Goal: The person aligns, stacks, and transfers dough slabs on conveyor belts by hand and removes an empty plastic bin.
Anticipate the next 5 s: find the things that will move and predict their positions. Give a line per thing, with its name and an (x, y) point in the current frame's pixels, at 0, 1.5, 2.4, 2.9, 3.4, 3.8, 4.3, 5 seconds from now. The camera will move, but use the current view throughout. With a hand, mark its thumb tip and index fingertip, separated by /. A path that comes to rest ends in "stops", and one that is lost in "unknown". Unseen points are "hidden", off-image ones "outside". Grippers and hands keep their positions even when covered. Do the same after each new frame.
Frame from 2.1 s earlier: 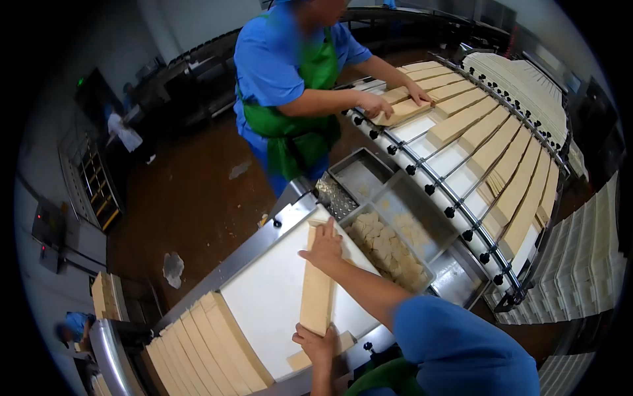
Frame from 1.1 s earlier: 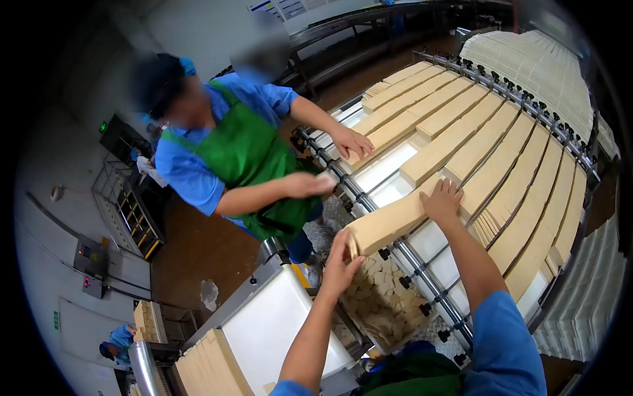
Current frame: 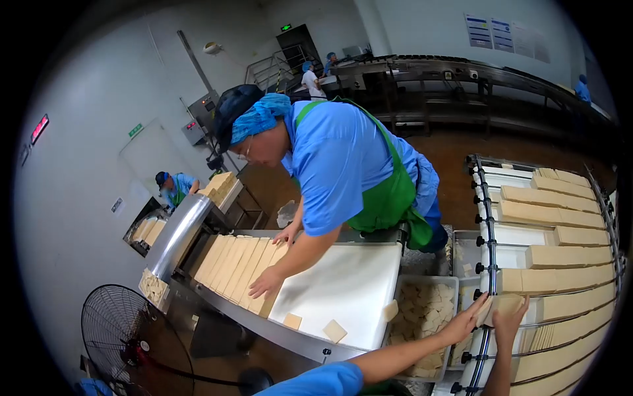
long stack of dough slabs: (257, 272) (257, 272) (257, 272) (257, 272) (257, 272) (264, 265) (264, 267) (338, 288)
left hand: (474, 319)/(485, 292) (311, 324)/(298, 319) (309, 311)/(296, 300) (271, 309)/(252, 306) (275, 311)/(256, 302) (279, 313)/(261, 303) (279, 311)/(262, 302) (330, 324)/(318, 302)
right hand: (497, 311)/(527, 292) (468, 324)/(480, 310) (470, 323)/(477, 320) (466, 321)/(476, 313) (316, 273)/(330, 261) (278, 249)/(286, 237) (281, 253)/(293, 243) (381, 275)/(409, 273)

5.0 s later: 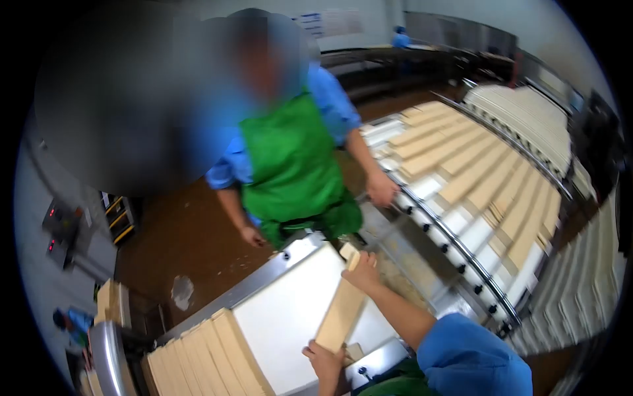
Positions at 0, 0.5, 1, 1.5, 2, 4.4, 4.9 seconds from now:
long stack of dough slabs: (341, 307) (503, 277) (528, 273) (534, 262) (532, 259) stops
left hand: (343, 347)/(313, 341) (472, 319)/(482, 290) (505, 319)/(518, 306) (517, 299)/(529, 281) (485, 285)/(490, 262) unknown
right hand: (344, 273)/(363, 254) (525, 251)/(532, 248) (537, 237)/(538, 241) (541, 234)/(544, 232) (526, 238)/(532, 230) unknown

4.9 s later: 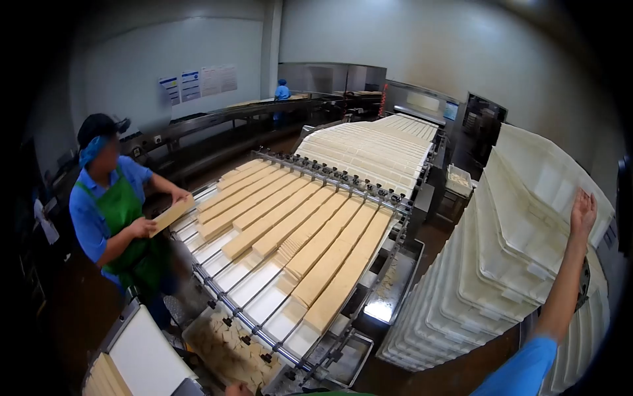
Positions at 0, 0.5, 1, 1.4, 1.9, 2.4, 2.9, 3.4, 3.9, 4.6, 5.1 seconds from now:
white plastic bin: (549, 181) (558, 201) (487, 315) outside (305, 391) (223, 347) (213, 340) (227, 335) (230, 338) (223, 346) (245, 357)
left hand: (245, 386)/(243, 386) (277, 344)/(280, 340) (355, 356)/(394, 357) outside outside (236, 388)/(229, 381) (228, 384)/(222, 384) (220, 377)/(216, 373) (226, 385)/(220, 383) stops
right hand: (591, 197)/(585, 190) (614, 251)/(609, 235) outside outside outside (291, 395)/(292, 393) (265, 379)/(266, 380) (257, 374)/(260, 374) (265, 380)/(268, 380) outside (313, 391)/(317, 393)

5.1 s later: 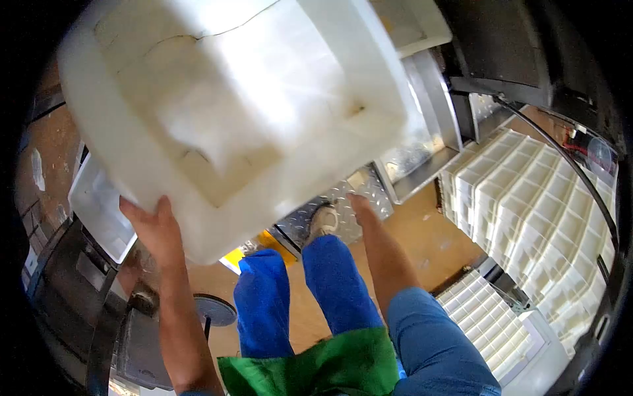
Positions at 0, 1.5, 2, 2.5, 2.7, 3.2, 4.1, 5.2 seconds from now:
left hand: (160, 200)/(126, 188) (229, 344)/(209, 331) (208, 393)/(201, 383) outside unknown
right hand: (345, 194)/(347, 195) (350, 376)/(351, 358) unknown

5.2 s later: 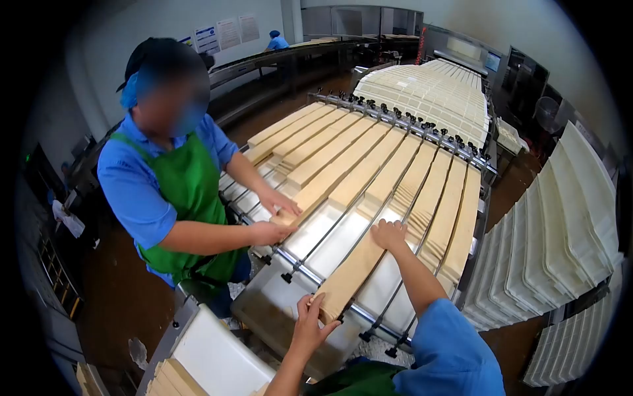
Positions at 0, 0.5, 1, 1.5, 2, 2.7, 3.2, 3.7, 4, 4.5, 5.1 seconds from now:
long stack of dough slabs: (351, 272) (367, 249) (369, 246) (377, 233) (393, 213) stops
long stack of dough slabs: outside outside outside outside outside (216, 381) (219, 381) (238, 361) (278, 314) (327, 253) (344, 235)
left hand: (336, 323)/(320, 295) (354, 291)/(349, 268) (361, 284)/(358, 262) (366, 273)/(368, 252) (299, 337)/(282, 326) outside outside outside (268, 368)/(238, 356) (306, 295)/(286, 268) (319, 274)/(310, 256)
right hand: (372, 227)/(383, 224) (388, 202)/(396, 199) (387, 201)/(400, 192) (389, 194)/(406, 184) (329, 252)/(329, 236) (188, 370)/(177, 349) (179, 370)/(173, 350) (213, 340)/(214, 314) (285, 279)/(305, 258) (354, 208)/(363, 205) (353, 201)/(369, 189)

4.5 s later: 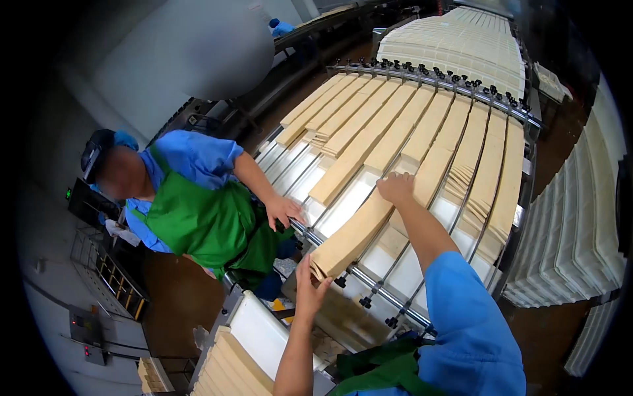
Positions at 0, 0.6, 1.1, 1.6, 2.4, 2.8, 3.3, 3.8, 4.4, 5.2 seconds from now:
long stack of dough slabs: (354, 234) (371, 212) (377, 202) (379, 195) stops
long stack of dough slabs: (234, 384) (234, 384) (234, 384) (234, 384) (238, 379) (241, 377) (258, 347) (291, 259) (341, 190) (345, 195)
left hand: (329, 280)/(307, 255) (345, 257)/(336, 239) (304, 341)/(289, 334) outside outside (272, 395)/(259, 395) (283, 378)/(263, 372) (284, 298)/(256, 284) (317, 237)/(309, 223) (294, 353)/(286, 348)
right hand: (380, 182)/(392, 178) (378, 176)/(395, 160) (357, 220)/(361, 198) (285, 367)/(274, 362) (231, 367)/(221, 352) (219, 352)/(217, 337) (250, 320)/(256, 298) (317, 208)/(339, 194) (312, 226)/(314, 204) (311, 250)/(309, 243)

